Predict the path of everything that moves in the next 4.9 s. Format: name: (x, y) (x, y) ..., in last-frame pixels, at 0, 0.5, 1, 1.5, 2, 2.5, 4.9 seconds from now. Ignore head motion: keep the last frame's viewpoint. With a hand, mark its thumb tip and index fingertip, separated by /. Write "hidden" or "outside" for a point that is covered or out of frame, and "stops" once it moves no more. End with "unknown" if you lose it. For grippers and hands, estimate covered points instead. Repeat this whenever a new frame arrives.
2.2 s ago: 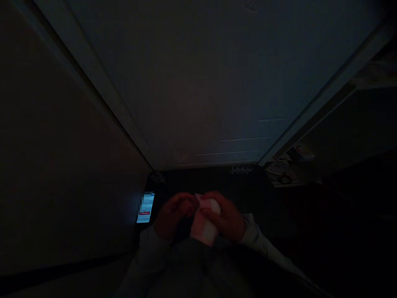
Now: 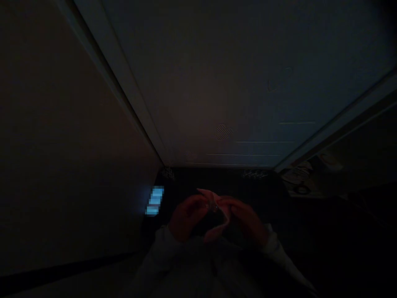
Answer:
pink cloth: (218, 217) (216, 217) (220, 218) (220, 220) (219, 219) (216, 219) (218, 205)
left hand: (208, 209)/(208, 204) (210, 212)/(208, 205) (210, 216)/(207, 207) (211, 217)/(207, 209) (210, 214)/(207, 208) (204, 206)/(202, 203) unknown
right hand: (229, 207)/(218, 204) (216, 218)/(210, 205) (214, 220)/(212, 208) (217, 216)/(216, 209) (215, 216)/(215, 211) (224, 210)/(213, 203) (220, 208)/(217, 201)

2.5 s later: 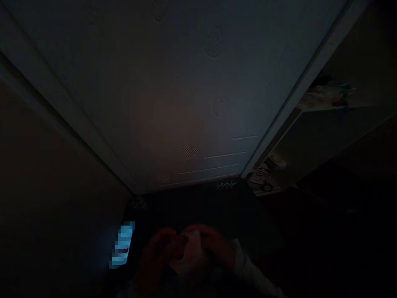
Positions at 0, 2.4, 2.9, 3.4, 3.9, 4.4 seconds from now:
pink cloth: (189, 252) (194, 232) (195, 240) (196, 248) (196, 259) (198, 258)
right hand: (196, 239)/(186, 233) (195, 235)/(193, 226) unknown

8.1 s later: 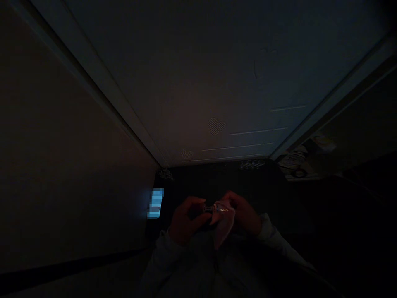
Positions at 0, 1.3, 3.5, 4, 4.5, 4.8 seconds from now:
smartphone with lit screen: (156, 204) (156, 204) hidden hidden hidden (166, 189)
pink cloth: (223, 222) (218, 211) (216, 206) stops
small shiny metal item: (211, 209) (206, 204) (209, 199) (210, 199) (208, 199) (207, 199)
right hand: (218, 208)/(223, 208) (221, 206)/(216, 196) (221, 200)/(218, 199) stops

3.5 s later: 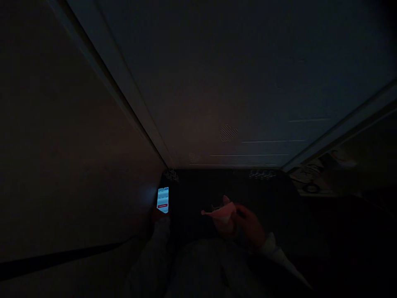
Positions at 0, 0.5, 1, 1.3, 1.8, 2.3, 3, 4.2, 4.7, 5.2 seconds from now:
smartphone with lit screen: hidden hidden hidden (174, 193) (171, 194) (170, 193) (170, 192) (171, 204) (170, 207) (170, 210)
right hand: (229, 210)/(224, 208) (230, 210)/(225, 208) (229, 211)/(225, 209) (228, 212)/(224, 209) (229, 213)/(224, 210) (229, 213)/(224, 210) (229, 214)/(225, 210) (234, 214)/(230, 206) (223, 217)/(219, 210) (221, 221)/(217, 215)

